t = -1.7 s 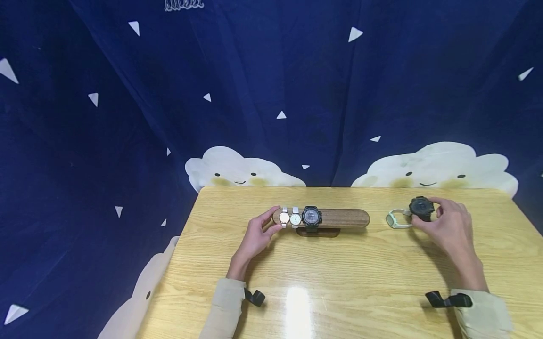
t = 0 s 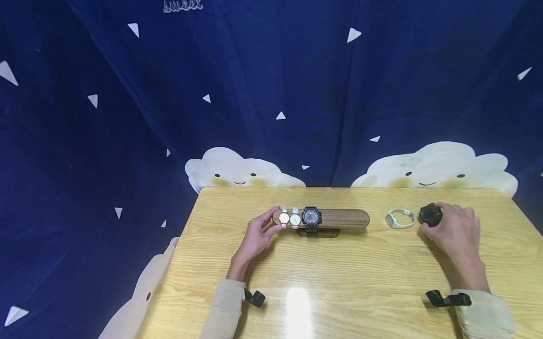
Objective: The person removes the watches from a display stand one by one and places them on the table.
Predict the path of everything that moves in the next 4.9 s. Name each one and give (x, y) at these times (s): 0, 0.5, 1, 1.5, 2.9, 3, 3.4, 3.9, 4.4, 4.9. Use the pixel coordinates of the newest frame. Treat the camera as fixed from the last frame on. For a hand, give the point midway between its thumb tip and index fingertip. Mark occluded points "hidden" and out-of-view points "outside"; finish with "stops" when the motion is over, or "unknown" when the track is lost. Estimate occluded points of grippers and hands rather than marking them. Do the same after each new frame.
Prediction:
right hand: (433, 217) (431, 220) (431, 220) (432, 219) (388, 213) (384, 214) (367, 218) (354, 219) stops

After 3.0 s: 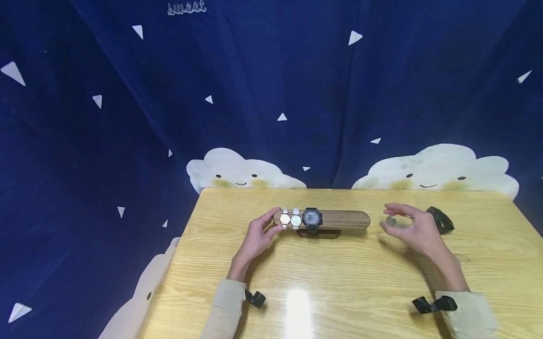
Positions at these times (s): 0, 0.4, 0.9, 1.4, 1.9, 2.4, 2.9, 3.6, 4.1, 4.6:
right hand: (384, 215) (368, 220) (355, 220) stops

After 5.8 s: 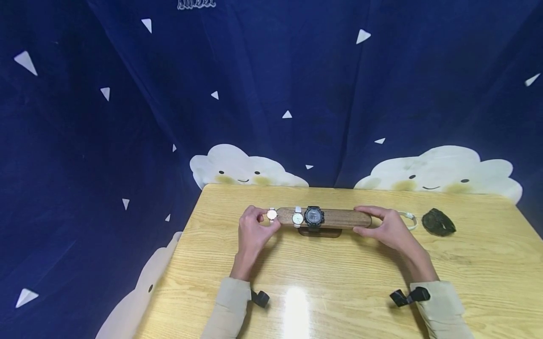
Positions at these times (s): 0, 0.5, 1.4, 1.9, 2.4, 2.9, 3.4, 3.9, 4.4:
rose-gold watch with white strap: (271, 215) (268, 214) (265, 218) (264, 220) (262, 222) (261, 223) (261, 224) (259, 225) (256, 225)
left hand: (275, 216) (272, 215) (267, 220) (267, 222) (262, 224) (261, 226) (261, 227) (261, 225) (270, 214)

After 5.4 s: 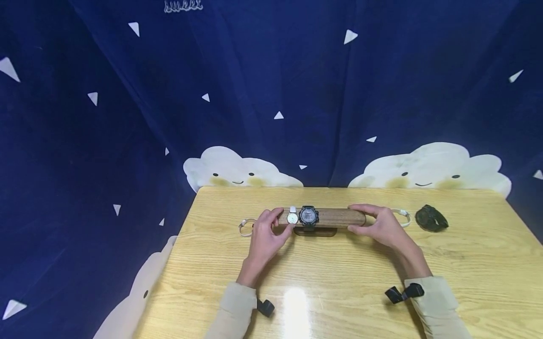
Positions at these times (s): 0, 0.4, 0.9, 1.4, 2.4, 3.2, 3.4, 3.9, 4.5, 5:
white-faced watch with white strap: (293, 218) (293, 218) (292, 217) (290, 218) (288, 218) (285, 218) (284, 218) (281, 217) (278, 217) (276, 217)
left hand: (291, 218) (294, 218) (295, 217) (293, 217) (291, 218) (287, 218) (286, 218) (283, 217) stops

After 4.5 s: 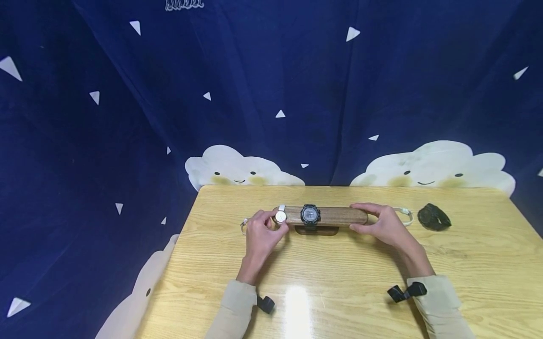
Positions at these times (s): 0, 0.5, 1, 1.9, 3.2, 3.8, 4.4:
white-faced watch with white strap: (280, 216) (278, 216) (272, 213) (264, 211) (238, 209) (234, 213) (232, 217)
left hand: (283, 217) (281, 216) (275, 215) (266, 212) (242, 210) (239, 215) (235, 218)

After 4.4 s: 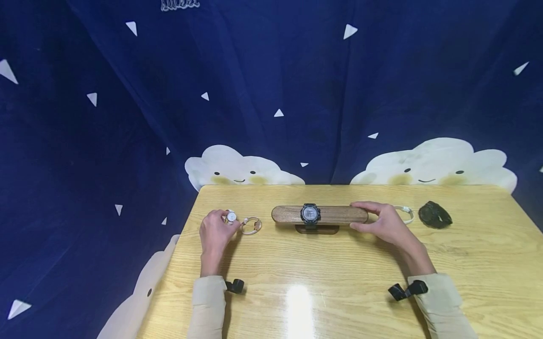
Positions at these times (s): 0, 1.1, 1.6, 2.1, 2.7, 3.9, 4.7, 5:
left hand: (235, 218) (231, 220) (232, 221) (233, 224) (232, 226) (253, 209) (278, 210) (287, 213)

